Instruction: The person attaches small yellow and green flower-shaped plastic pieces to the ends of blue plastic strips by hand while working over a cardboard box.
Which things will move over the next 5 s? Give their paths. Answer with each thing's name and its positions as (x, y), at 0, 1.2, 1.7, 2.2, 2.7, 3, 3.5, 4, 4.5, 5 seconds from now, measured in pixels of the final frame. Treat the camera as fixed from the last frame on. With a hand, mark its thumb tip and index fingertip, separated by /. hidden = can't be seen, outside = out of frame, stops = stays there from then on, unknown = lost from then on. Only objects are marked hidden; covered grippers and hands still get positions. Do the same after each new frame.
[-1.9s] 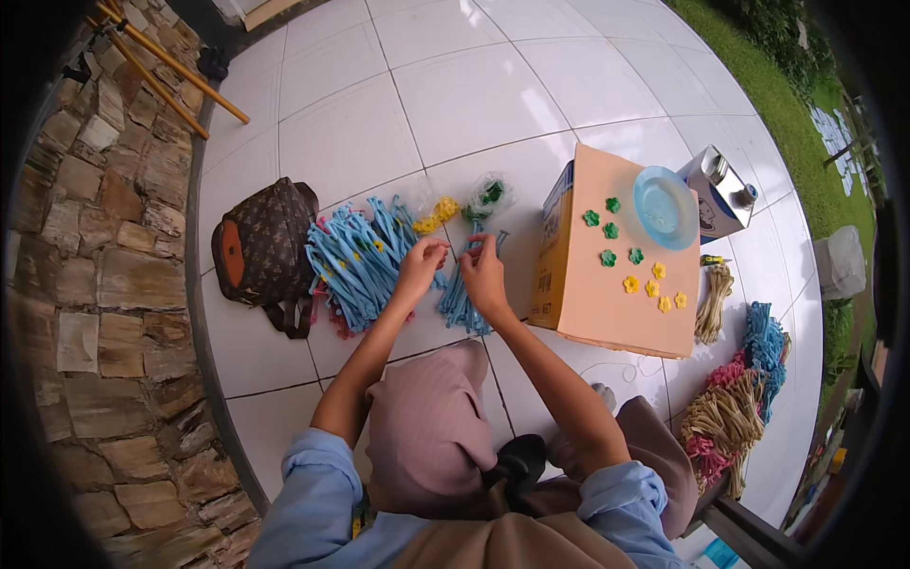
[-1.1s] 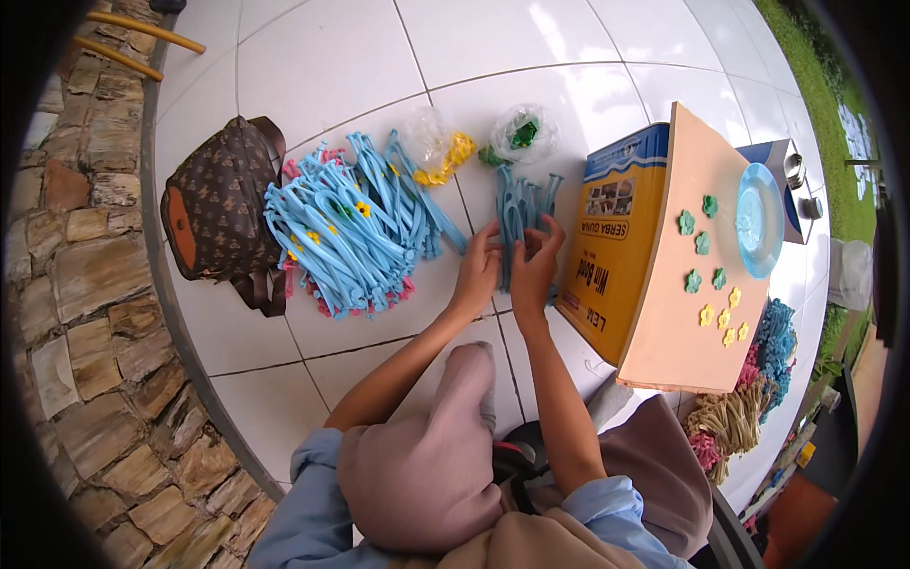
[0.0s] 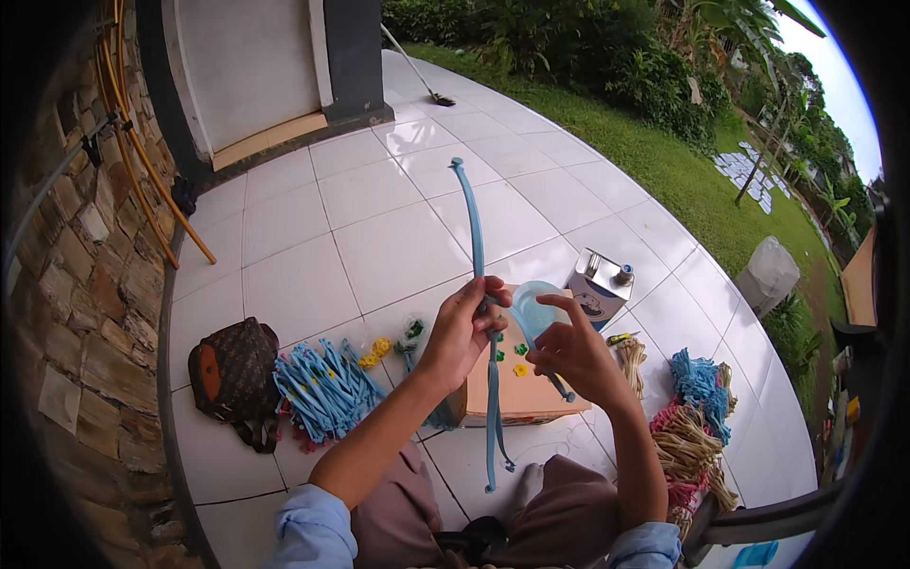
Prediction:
pair of blue plastic straps: (485, 306) (491, 317) (482, 318) (476, 325) (454, 300) (457, 302) (467, 311) (466, 307) (477, 305) (493, 307)
yellow plastic flower: (520, 370) (520, 370) (520, 370) (520, 370) (520, 370) (522, 370) (522, 338) (516, 334) (537, 324) (565, 314)
left hand: (479, 275)/(500, 287) (510, 327)/(482, 320) (500, 319)/(477, 321) (495, 297)/(473, 325) (473, 297)/(451, 307) (478, 295)/(460, 305) (509, 315)/(472, 311) (511, 324)/(470, 312) (492, 300)/(489, 308) (505, 303)/(510, 295)
right hand: (532, 355)/(540, 304) (629, 324)/(677, 273) (610, 315)/(647, 279) (611, 311)/(643, 280) (543, 354)/(555, 315) (520, 376)/(519, 345) (524, 351)/(551, 294) (523, 347)/(547, 307) (546, 333)/(586, 314) (575, 320)/(607, 295)

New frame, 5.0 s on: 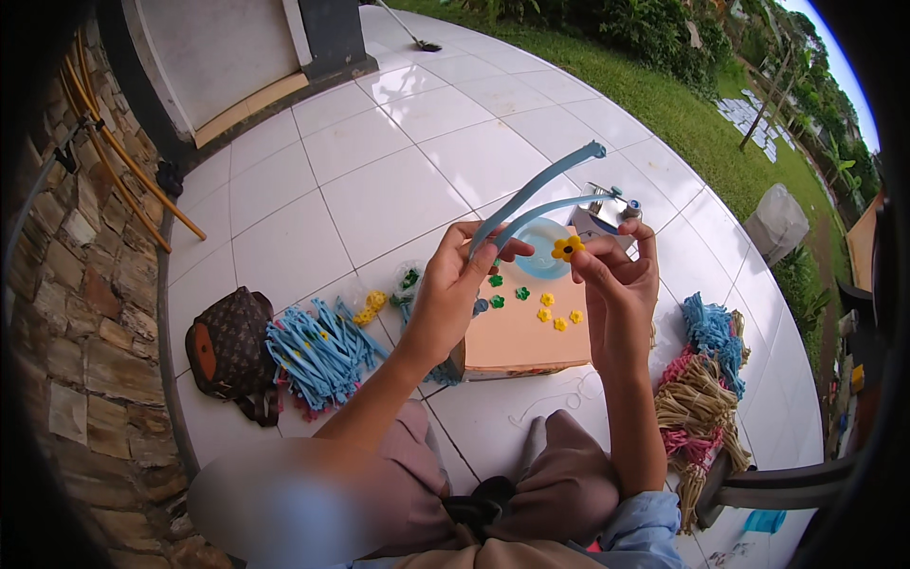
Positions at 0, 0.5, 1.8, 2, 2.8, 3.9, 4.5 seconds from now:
pair of blue plastic straps: (481, 245) (485, 258) (489, 271) (489, 274) (495, 268) (432, 283) (495, 198)
yellow plastic flower: (567, 249) (570, 249) (529, 243) (530, 245) (547, 237) (451, 291) hidden
left hand: (494, 239)/(500, 231) (509, 252)/(468, 265) (513, 264)/(473, 294) (515, 268)/(473, 299) (518, 264)/(474, 289) (396, 265)/(390, 220) (505, 197)/(514, 217)
right hand: (579, 256)/(617, 227) (579, 255)/(619, 228) (546, 251)/(583, 232) (545, 253)/(582, 233) (529, 237)/(593, 193) (447, 238)/(465, 183) (577, 175)/(612, 107)

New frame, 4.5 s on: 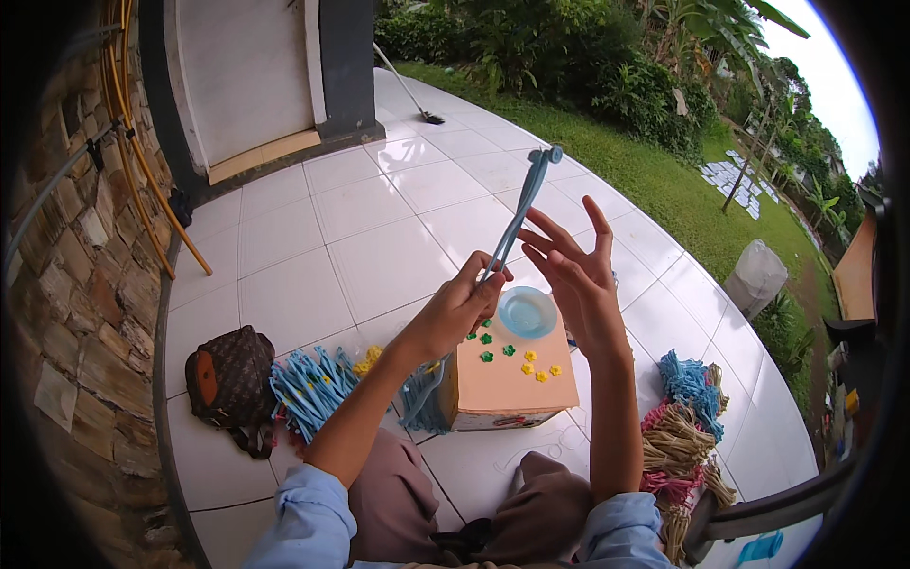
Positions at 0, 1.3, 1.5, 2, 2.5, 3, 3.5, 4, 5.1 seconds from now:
pair of blue plastic straps: (493, 267) (436, 328) (433, 315) (444, 326) (441, 326) (449, 325) (455, 329) (472, 331) (493, 323)
yellow plastic flower: hidden (449, 385) (442, 386) (429, 389) (428, 385) (438, 383) (451, 389) (460, 390) hidden
green plastic flower: (486, 356) (486, 356) (486, 356) (487, 355) (483, 321) (488, 326) (500, 328) (507, 321) (494, 312)
left hand: (501, 267)/(506, 283) (428, 291)/(444, 307) (435, 296)/(443, 319) (449, 311)/(450, 332) (474, 321)/(454, 329) (484, 325)/(460, 326) (494, 329)/(461, 325) (488, 315)/(475, 331) (485, 322)/(486, 342)
right hand: (551, 252)/(582, 200) (527, 339)/(534, 301) (501, 358)/(502, 323) (490, 364)/(489, 328) (493, 334)/(516, 292) (493, 343)/(510, 304) (508, 350)/(507, 337) (520, 338)/(541, 327) (499, 326)/(534, 304)

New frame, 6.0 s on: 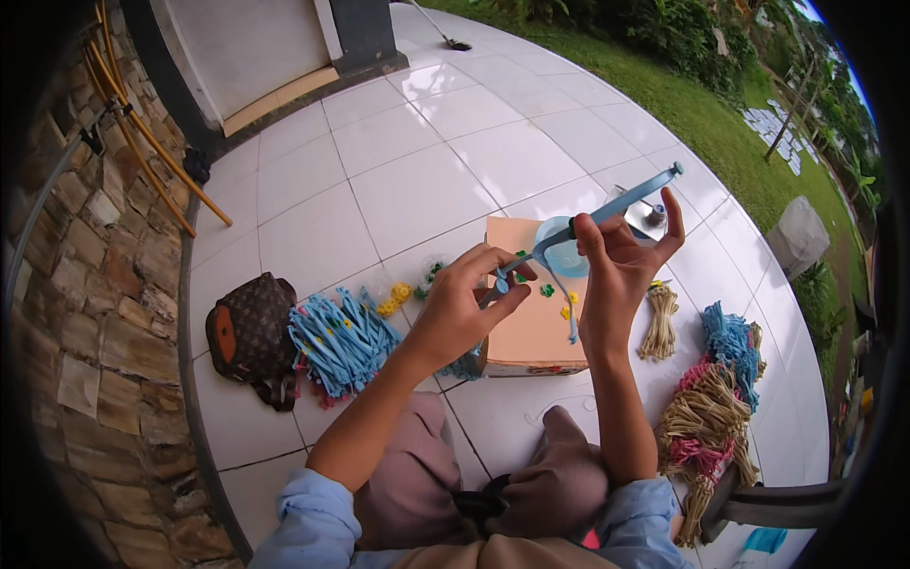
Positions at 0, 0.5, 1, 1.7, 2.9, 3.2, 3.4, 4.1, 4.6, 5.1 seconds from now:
pair of blue plastic straps: (537, 252) (329, 262) (343, 328) hidden hidden hidden hidden hidden hidden hidden
pair of blue plastic straps: hidden hidden hidden (442, 332) (438, 247) (493, 301) (522, 282) (472, 292) (489, 285) (455, 279)
left hand: (533, 290)/(521, 280) (330, 213)/(327, 227) (355, 298)/(337, 291) (447, 327)/(433, 314) (409, 250)/(377, 215) (480, 319)/(481, 263) (505, 301)/(495, 299) (461, 272)/(460, 280) (475, 285)/(478, 260) (453, 260)/(461, 254)
right hand: (579, 220)/(655, 189) (497, 320)/(498, 296) (496, 315)/(491, 305) (491, 317)/(484, 307) (489, 299)/(508, 232) (529, 317)/(525, 230) (567, 300)/(588, 203) (603, 272)/(651, 205) (596, 269)/(631, 216) (578, 271)/(615, 217)

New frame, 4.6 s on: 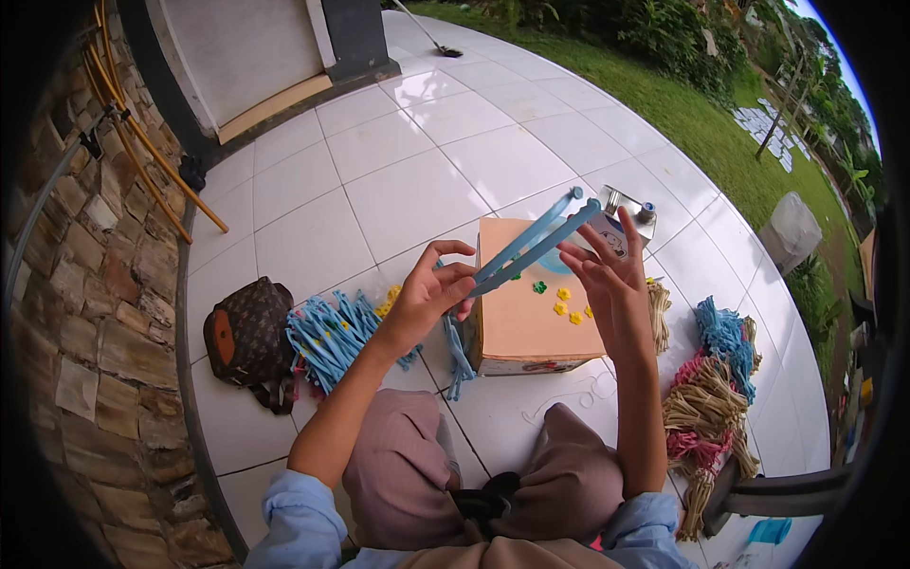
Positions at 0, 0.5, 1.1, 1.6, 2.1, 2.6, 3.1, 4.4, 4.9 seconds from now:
pair of blue plastic straps: (486, 279) (454, 274) (420, 267) (448, 271) (458, 278) (473, 291) (477, 286) (515, 259) (513, 260)
green plastic flower: (539, 286) (539, 286) (539, 286) (539, 286) (539, 286) (534, 296) (511, 293) (518, 249) (514, 248)
left hand: (473, 279)/(476, 256) (452, 257)/(459, 252) (414, 234)/(428, 250) (451, 267)/(462, 284) (474, 274)/(469, 291) (494, 293)/(484, 303) (505, 288)/(495, 291) (512, 266)/(513, 275) (510, 270)/(509, 271)
right hand: (589, 261)/(621, 212) (572, 263)/(606, 213) (498, 332)/(502, 271) (544, 295)/(545, 276) (548, 290)/(552, 263) (539, 304)/(541, 274) (518, 303)/(535, 258) (536, 256)/(568, 246) (529, 254)/(566, 245)

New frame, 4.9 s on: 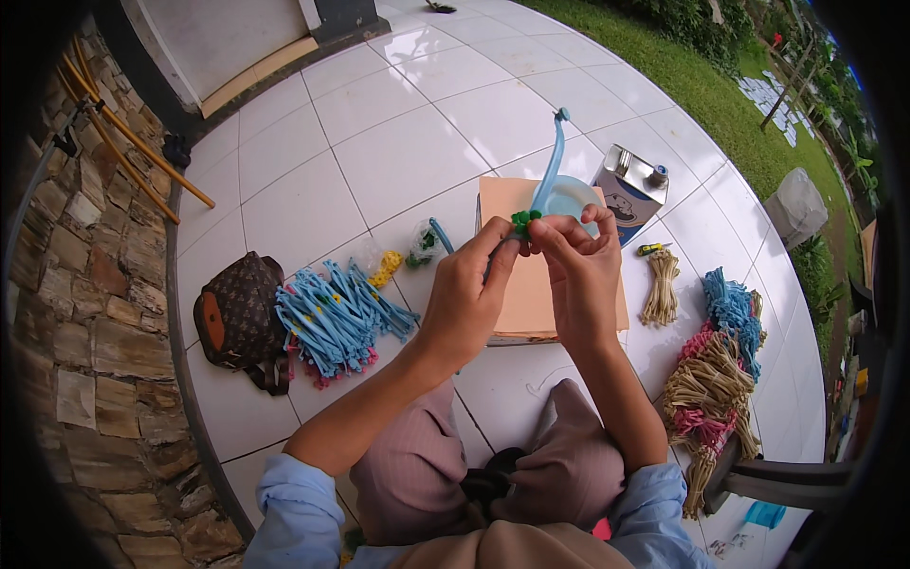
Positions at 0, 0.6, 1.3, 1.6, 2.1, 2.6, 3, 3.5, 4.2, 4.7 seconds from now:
pair of blue plastic straps: (520, 230) (524, 236) (435, 235) (459, 254) (480, 240) (456, 261) (492, 272) stops
yellow plastic flower: (574, 283) (574, 283) (574, 283) (574, 283) (574, 283) (574, 283) (574, 283) (570, 280) (537, 285) (536, 282)
left hand: (517, 242)/(516, 243) (521, 246)/(515, 259) (410, 187)/(416, 167) (425, 238)/(415, 218) (481, 257)/(473, 240) (451, 232)/(458, 243) (515, 275)/(485, 264) (516, 269)/(500, 275) (531, 271)/(495, 271) (532, 274)/(494, 274)
right hand: (540, 224)/(581, 213) (532, 221)/(590, 181) (480, 288)/(476, 232) (465, 265)/(452, 221) (514, 232)/(496, 205) (587, 229)/(565, 195) (609, 237)/(595, 208) (572, 283)/(577, 264) (541, 300)/(553, 257) (545, 304)/(544, 283)

